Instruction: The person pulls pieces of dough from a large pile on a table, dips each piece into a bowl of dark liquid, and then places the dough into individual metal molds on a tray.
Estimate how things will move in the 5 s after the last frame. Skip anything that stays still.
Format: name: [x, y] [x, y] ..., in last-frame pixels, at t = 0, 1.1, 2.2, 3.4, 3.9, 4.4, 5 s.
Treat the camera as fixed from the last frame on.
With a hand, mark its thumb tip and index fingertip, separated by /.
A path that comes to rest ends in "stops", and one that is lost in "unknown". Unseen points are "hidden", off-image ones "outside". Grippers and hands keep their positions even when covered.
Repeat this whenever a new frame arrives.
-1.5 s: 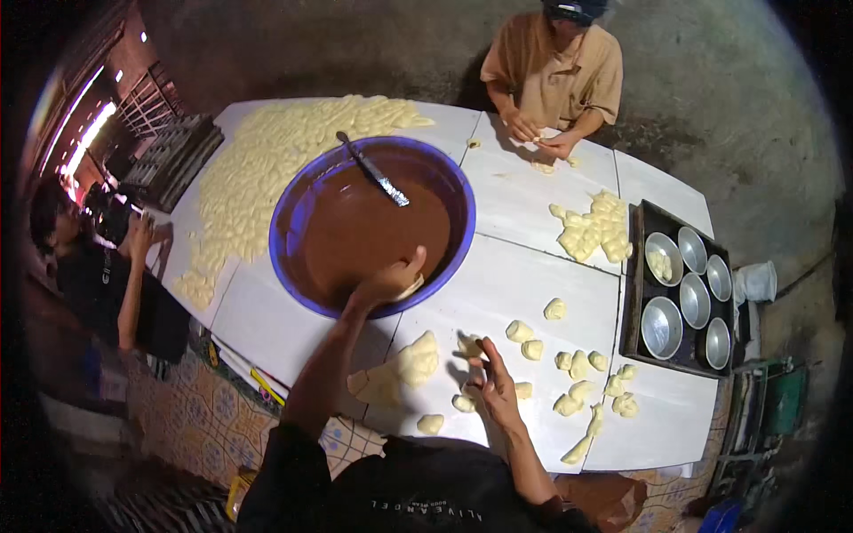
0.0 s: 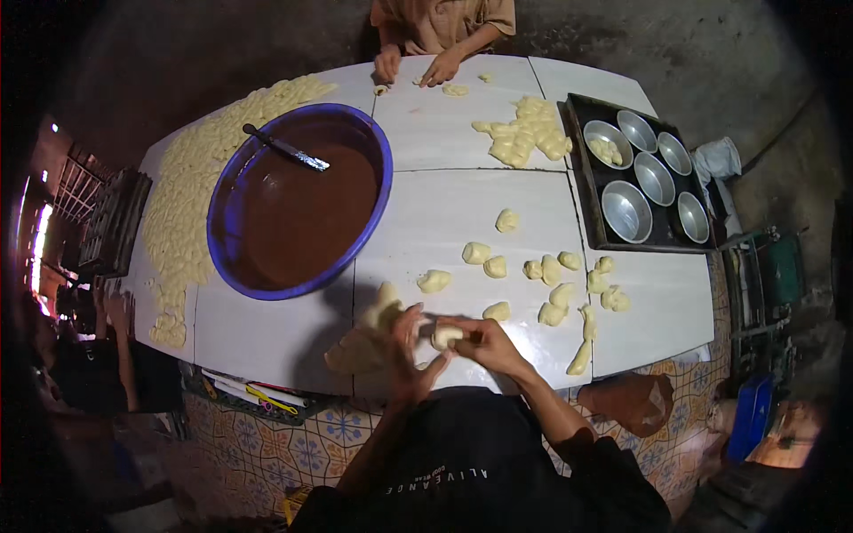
pale dough piece: hidden [439, 316] [430, 289] [391, 328] [427, 337] hidden hidden
pale dough piece: [497, 312] [497, 312] [497, 312] [497, 312] [466, 316] [444, 333] [350, 237]
left hand: [443, 347]/[428, 308] [435, 317]/[438, 307] [408, 268]/[425, 267] [397, 334]/[383, 317] [422, 329]/[415, 309] [419, 317]/[447, 306] [343, 206]/[354, 245]
right hand: [455, 338]/[443, 310] [445, 305]/[438, 290] [450, 290]/[441, 289] [429, 345]/[398, 314] [462, 331]/[460, 309] [426, 338]/[418, 304] [453, 306]/[449, 264]

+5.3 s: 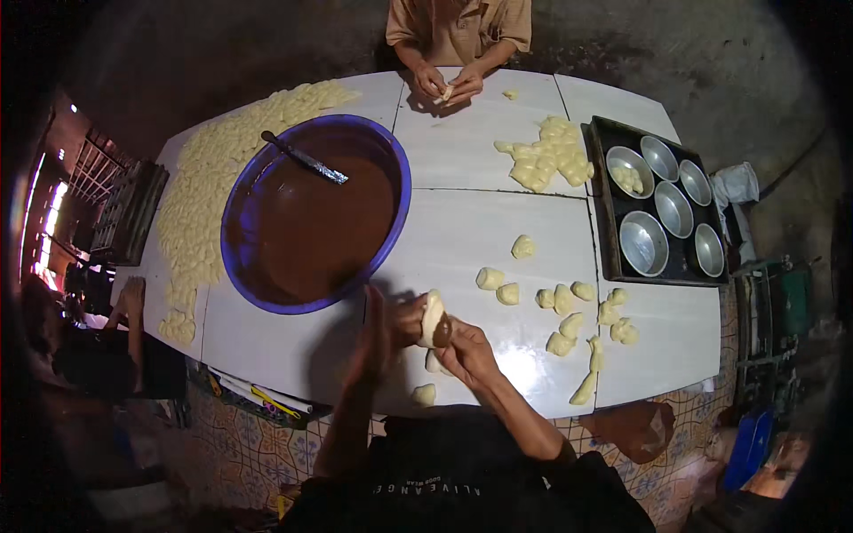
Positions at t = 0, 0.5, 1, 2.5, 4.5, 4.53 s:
pale dough piece: [433, 320] [457, 342] [442, 366] hidden hidden hidden
pale dough piece: [508, 293] [508, 293] [508, 293] [461, 347] [465, 385] [474, 370]
left hand: [369, 280]/[411, 290] [450, 350]/[449, 329] [445, 360]/[415, 324] [450, 345]/[450, 337] [459, 381]/[452, 356] [450, 377]/[444, 354]
right hand: [448, 323]/[435, 309] [465, 344]/[468, 328] [448, 354]/[443, 327] [455, 346]/[444, 322] [472, 376]/[462, 360] [478, 367]/[471, 352]

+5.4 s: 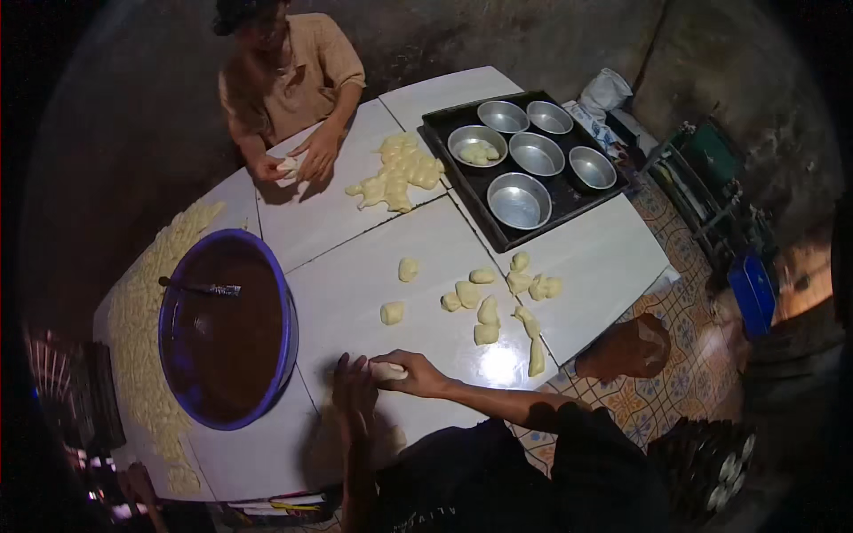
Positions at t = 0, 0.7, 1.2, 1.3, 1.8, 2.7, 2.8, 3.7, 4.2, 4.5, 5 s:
pale dough piece: [386, 372] [516, 204] stops
pale dough piece: [392, 313] [392, 313] [392, 358] [398, 382] [402, 380] [361, 370] [363, 377] [407, 372] stops
pale dough piece: [408, 269] [408, 269] [408, 269] [408, 269] [408, 269] [408, 269] [408, 269] [408, 269] [399, 292] [390, 369] [354, 345]
left hand: [349, 373]/[352, 356] [371, 380]/[377, 374] [381, 382]/[376, 366] [393, 381]/[387, 364] [323, 405]/[383, 359] [346, 372]/[355, 357] [377, 380]/[367, 363] [392, 391]/[366, 370] [380, 377]/[379, 365] [380, 371]/[382, 362] [272, 370]/[337, 326]
right hand: [387, 382]/[378, 360] [509, 202]/[522, 183] [395, 366]/[382, 349] [399, 383]/[385, 369] [409, 409]/[380, 341] [384, 375]/[373, 358] [393, 381]/[375, 360] [417, 380]/[398, 351] [402, 294]/[395, 286] [386, 365]/[373, 355] [405, 382]/[367, 335]

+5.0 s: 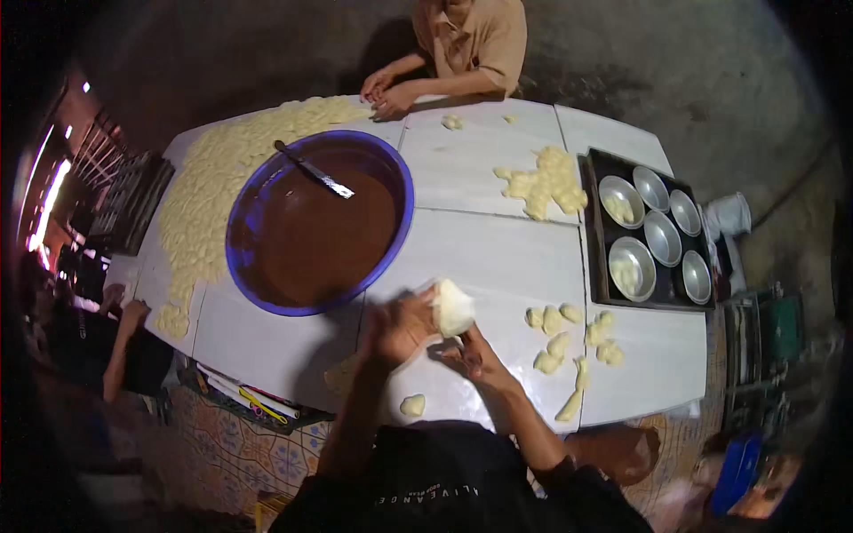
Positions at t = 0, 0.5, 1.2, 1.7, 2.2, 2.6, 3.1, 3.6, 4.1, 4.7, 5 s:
pale dough piece: [452, 308] [453, 332] [454, 361] [457, 389] [470, 345] stops
pale dough piece: [534, 317] [534, 317] [534, 317] [534, 317] [534, 317] [535, 322] [461, 361] [346, 274] [429, 330] [457, 363] [460, 379]
left hand: [361, 287]/[438, 283] [381, 264]/[387, 267] [448, 358]/[450, 349] [454, 385]/[452, 359] [468, 333]/[472, 318] [479, 340]/[480, 325] [437, 349]/[456, 339] [341, 222]/[351, 251] [394, 309]/[424, 313] [455, 353]/[453, 357] [462, 367]/[440, 323]
right hand: [473, 364]/[453, 305] [457, 329]/[448, 306] [457, 358]/[454, 342] [460, 377]/[448, 354] [510, 327]/[506, 305] [537, 338]/[535, 316] [445, 364]/[433, 337] [457, 344]/[464, 294] [445, 339]/[442, 328] [463, 355]/[457, 349] [457, 369]/[446, 349]

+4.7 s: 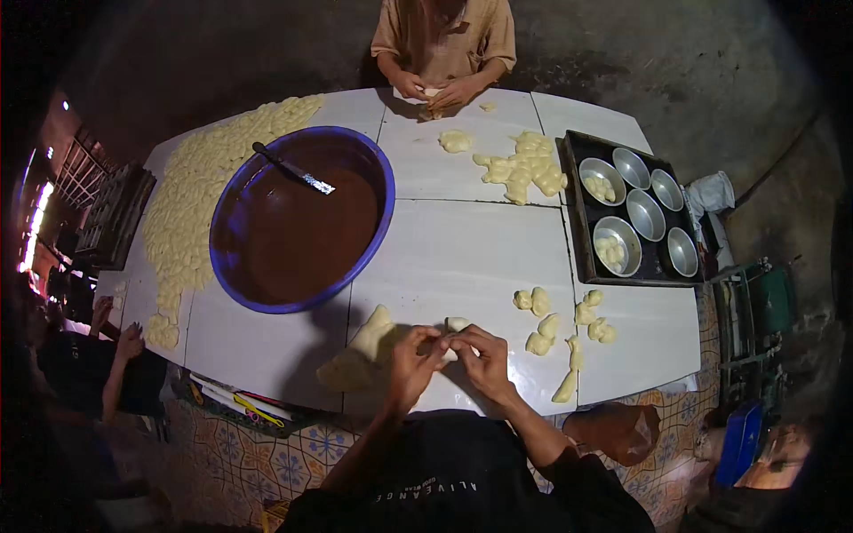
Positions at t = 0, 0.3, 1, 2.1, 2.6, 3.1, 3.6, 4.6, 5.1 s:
pale dough piece: hidden hidden [411, 395] [382, 252] [414, 309] [435, 324] [447, 342] [477, 338] [477, 338]
left hand: [445, 339]/[443, 343] [453, 353]/[428, 309] [357, 342]/[359, 338] [340, 243]/[365, 244] [362, 257]/[403, 277] [427, 331]/[431, 311] [446, 340]/[446, 335] [397, 332]/[387, 303] [431, 345]/[435, 335]
right hand: [453, 340]/[446, 334] [448, 355]/[435, 336] [420, 390]/[403, 365] [427, 332]/[427, 291] [444, 314]/[427, 304] [444, 344]/[442, 314] [455, 347]/[452, 335] [481, 347]/[482, 324] [529, 346]/[536, 339]

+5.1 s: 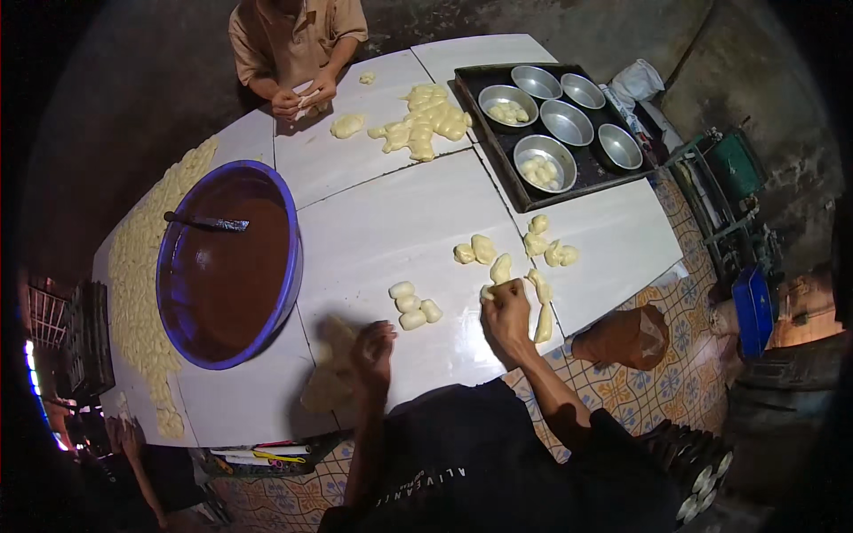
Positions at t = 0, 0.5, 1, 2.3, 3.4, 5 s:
pale dough piece: [490, 292] [402, 332] [288, 265] [399, 340] hidden hidden
pale dough piece: [501, 269] [501, 269] [501, 269] [501, 269] [435, 307] [372, 320]
left hand: [388, 335]/[387, 324] [394, 337]/[396, 328] [243, 259]/[282, 244] [395, 324]/[397, 329] [410, 328]/[404, 307] [370, 326]/[370, 313]
right hand: [488, 297]/[492, 288] [406, 304]/[392, 304] [402, 335]/[383, 267] [403, 327]/[393, 315] [434, 315]/[429, 295] [392, 336]/[382, 317]

